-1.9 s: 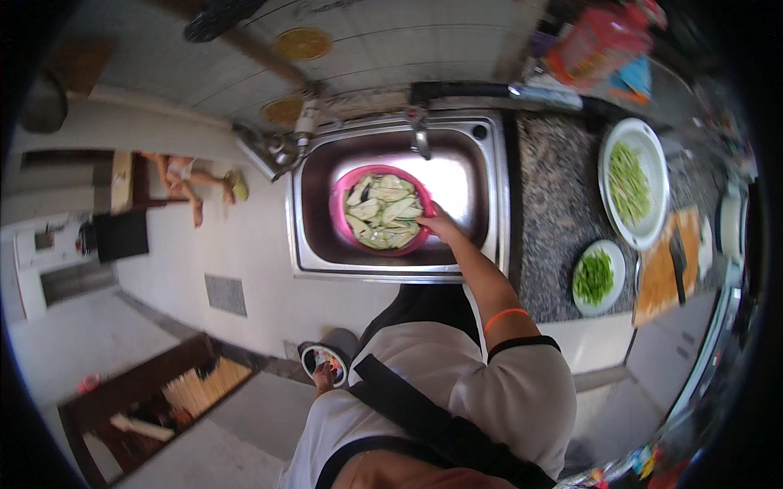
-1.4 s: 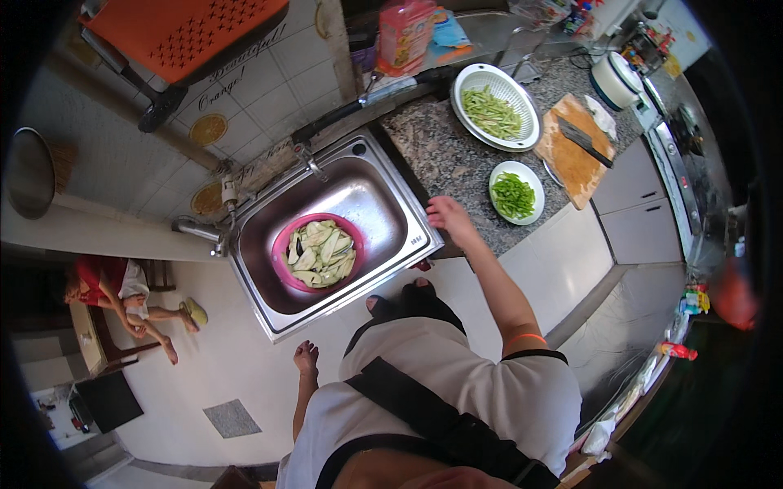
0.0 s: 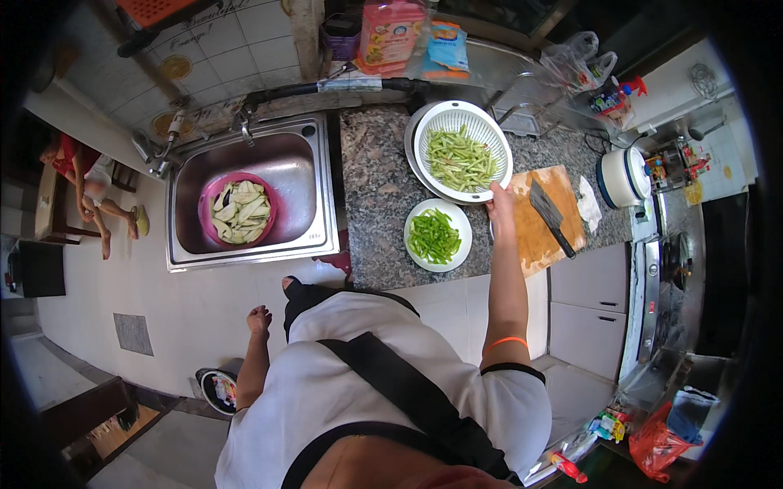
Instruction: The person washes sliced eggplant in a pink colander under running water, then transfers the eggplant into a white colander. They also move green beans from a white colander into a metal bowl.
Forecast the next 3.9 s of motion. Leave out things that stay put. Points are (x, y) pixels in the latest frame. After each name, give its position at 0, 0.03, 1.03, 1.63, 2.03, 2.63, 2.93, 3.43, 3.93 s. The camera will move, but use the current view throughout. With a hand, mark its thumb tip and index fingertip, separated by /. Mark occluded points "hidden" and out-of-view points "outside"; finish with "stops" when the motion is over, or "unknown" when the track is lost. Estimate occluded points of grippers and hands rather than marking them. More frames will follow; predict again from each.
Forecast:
sliced eggplant: (240, 211) (240, 211) (240, 211) (240, 211) (240, 211) (237, 212) (251, 217) (247, 212) (261, 217)
white colander of green beans: (462, 152) (464, 152) (536, 221) (539, 213) stops
left hand: (261, 306)/(263, 306) (261, 304)/(263, 305) (265, 283)/(267, 284) (253, 291)/(257, 290) (232, 309)/(237, 307) (232, 244)/(223, 209) (244, 242)/(243, 196) (241, 219)/(239, 199) (264, 234)/(257, 201)
right hand: (487, 184)/(491, 175) (486, 186)/(489, 177) (544, 262)/(552, 253) (469, 191)/(475, 185) (333, 210)/(330, 207) (254, 235)/(244, 195) (262, 240)/(249, 201) (254, 208)/(253, 195) (270, 231)/(252, 197)

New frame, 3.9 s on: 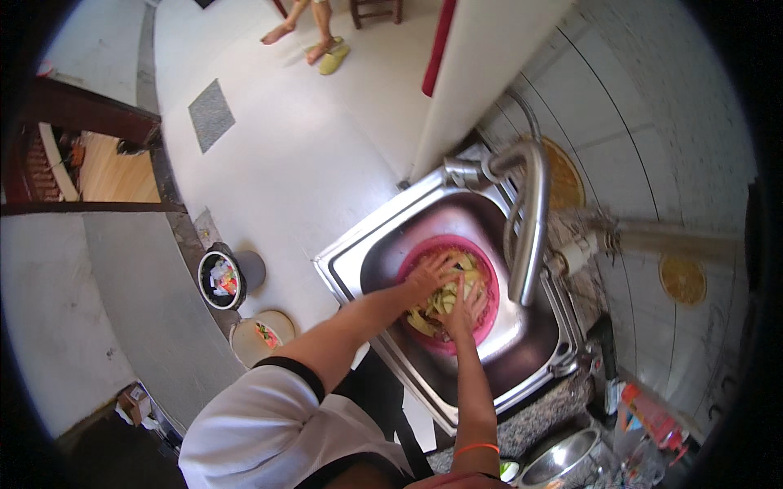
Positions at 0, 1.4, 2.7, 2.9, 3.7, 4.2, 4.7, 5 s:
left hand: (427, 304)/(461, 277) (450, 292)/(465, 263) (439, 293)/(456, 262) (428, 305)/(459, 260) (441, 291)/(460, 275) (416, 291)/(465, 274) (444, 288)/(467, 271) (432, 287)/(449, 273)
right hand: (435, 317)/(464, 276) (455, 301)/(469, 287) (453, 306)/(468, 284) (443, 324)/(463, 287) (471, 312)/(473, 285) (435, 314)/(469, 275) (471, 309)/(482, 280) (466, 324)/(477, 291)

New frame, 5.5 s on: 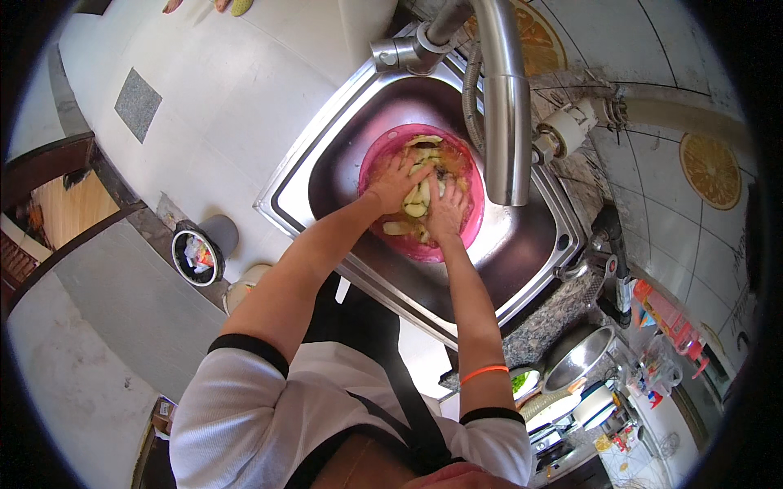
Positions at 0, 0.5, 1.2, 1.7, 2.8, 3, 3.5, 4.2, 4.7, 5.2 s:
pink plastic basin: (421, 193) (421, 193) (421, 193) (421, 193) (421, 193) (421, 193) (421, 193) (421, 193) (421, 193) (433, 206)
sliced eggplant: (417, 193) (425, 188) (414, 206) (418, 208) (427, 197) (429, 195) (415, 197) (419, 209) (423, 204) (416, 192)
left hand: (402, 200)/(431, 166) (411, 201)/(414, 165) (413, 196)/(417, 157) (424, 204)/(435, 182) (408, 199)/(424, 177) (411, 203)/(422, 177) (430, 172)/(413, 150) (400, 238)/(435, 190) (411, 222)/(439, 175) (373, 175)/(369, 158)
right hand: (424, 215)/(433, 172) (448, 221)/(450, 195) (425, 190)/(430, 167) (413, 239)/(429, 197) (441, 210)/(443, 186) (444, 220)/(455, 199) (426, 182)/(449, 162) (415, 247)/(440, 198) (409, 227)/(449, 185) (436, 221)/(466, 200)

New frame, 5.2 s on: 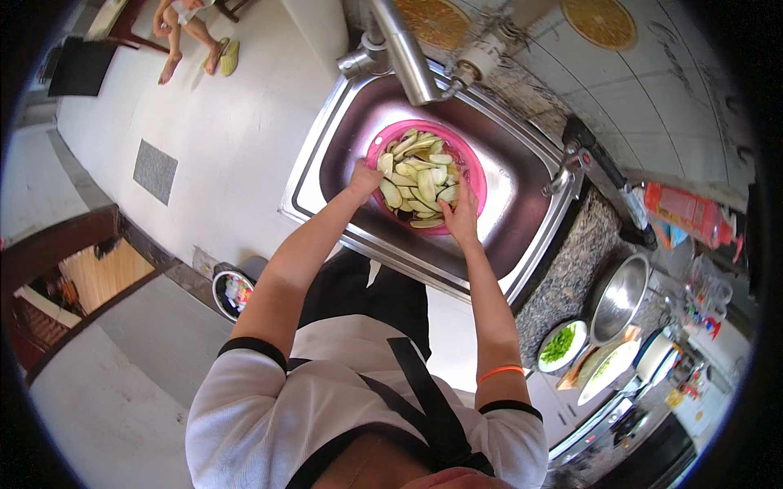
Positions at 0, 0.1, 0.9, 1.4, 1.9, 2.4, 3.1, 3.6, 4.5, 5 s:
pink plastic basin: (425, 176) (427, 177) (425, 177) (443, 195) (448, 200) (447, 200) (436, 205) (438, 206) (432, 200) (439, 204)
sliced eggplant: (416, 178) (417, 179) (418, 174) (433, 190) (436, 197) (436, 199) (430, 206) (431, 207) (434, 202) (439, 206)
left hand: (375, 174)/(369, 162) (382, 179)/(381, 171) (374, 189)/(376, 171) (380, 199)/(386, 171) (381, 203)/(389, 174) (384, 208)/(393, 179) (378, 214)/(387, 188) (389, 213)/(395, 184) (382, 209)/(389, 174) (403, 217)/(407, 186)
right hand: (441, 200)/(461, 173) (447, 205)/(468, 180) (429, 216)/(448, 219) (461, 176)/(481, 166) (439, 187)/(470, 162) (439, 181)/(463, 157) (428, 189)/(447, 163) (430, 189)/(447, 166) (498, 188)/(471, 170) (456, 181)/(465, 163)

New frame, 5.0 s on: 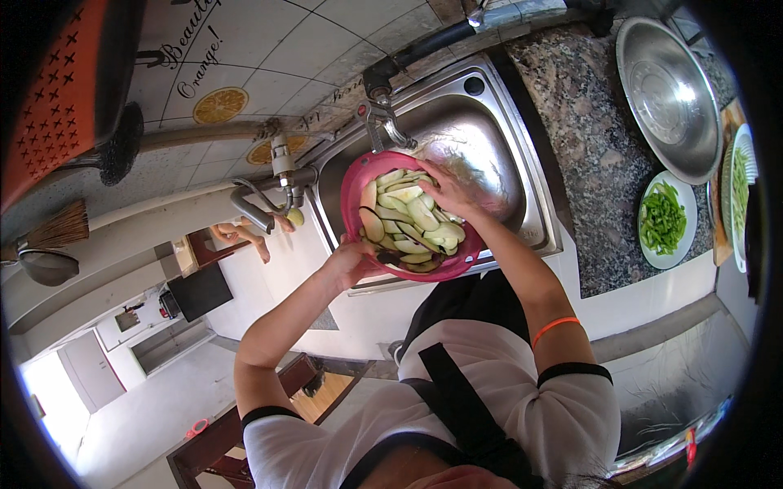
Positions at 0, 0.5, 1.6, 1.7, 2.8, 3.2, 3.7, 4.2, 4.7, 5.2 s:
pink plastic basin: (411, 216) (406, 218) (417, 206) (419, 203) (445, 182) (445, 182) (445, 182) (445, 182) (445, 182) (450, 176)
sliced eggplant: (410, 219) (404, 223) (415, 208) (418, 204) (446, 178) stops
small chrome tap handle: (367, 119) (367, 119) (367, 119) (367, 119) (359, 129) (387, 105) (400, 87) (391, 111) (382, 109) (378, 109)
left hand: (375, 255)/(376, 229) (374, 249)/(382, 232) (381, 234)/(380, 218) (384, 232)/(384, 215) (354, 234)/(328, 225) (368, 234)/(336, 229) (372, 242)/(337, 227) (369, 239)/(345, 221) (365, 247)/(335, 230) (364, 250)/(335, 232)
right hand: (421, 183)/(421, 160) (409, 203)/(411, 171) (424, 193)/(429, 160) (426, 190)/(432, 157) (390, 109)/(397, 77) (420, 72)/(416, 50) (438, 50)/(430, 40) (430, 59)/(421, 46) (432, 65)/(429, 54) (466, 160)/(489, 136)

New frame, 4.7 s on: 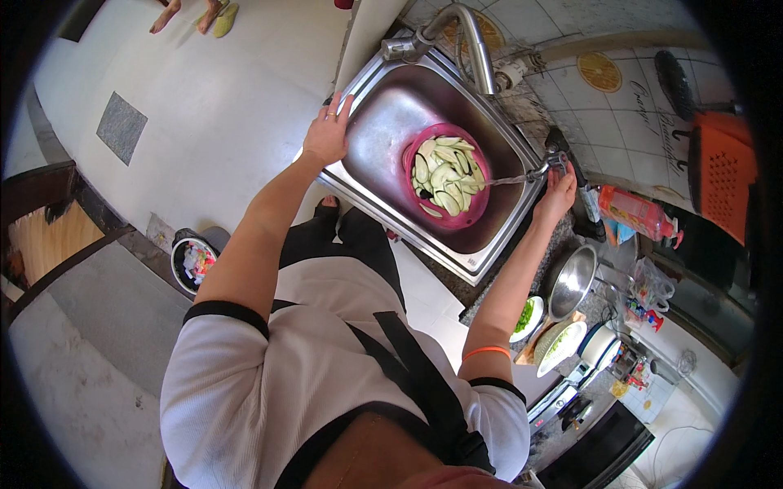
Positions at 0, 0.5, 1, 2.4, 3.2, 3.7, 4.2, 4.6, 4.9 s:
pink plastic basin: (447, 176) (445, 177) (420, 167) (443, 186) stops
sliced eggplant: (447, 175) (445, 173) (420, 163) (434, 188) (444, 198) (443, 199) (446, 194) (443, 186) (448, 182)
left hand: (341, 138)/(348, 98) (339, 140)/(346, 100) (337, 139)/(346, 100) (368, 148)/(381, 119) (427, 214)/(442, 167) (433, 209)/(443, 170) (441, 190)/(438, 168) (420, 215)/(442, 178) (438, 197)/(438, 172)
right hand: (571, 177)/(568, 166) (455, 179)/(473, 184) (414, 179)/(429, 166) (441, 205)/(445, 188) (436, 218)/(448, 170) (444, 216)/(454, 176) (455, 194)/(462, 170) (436, 223)/(445, 186) (454, 200)/(460, 176)

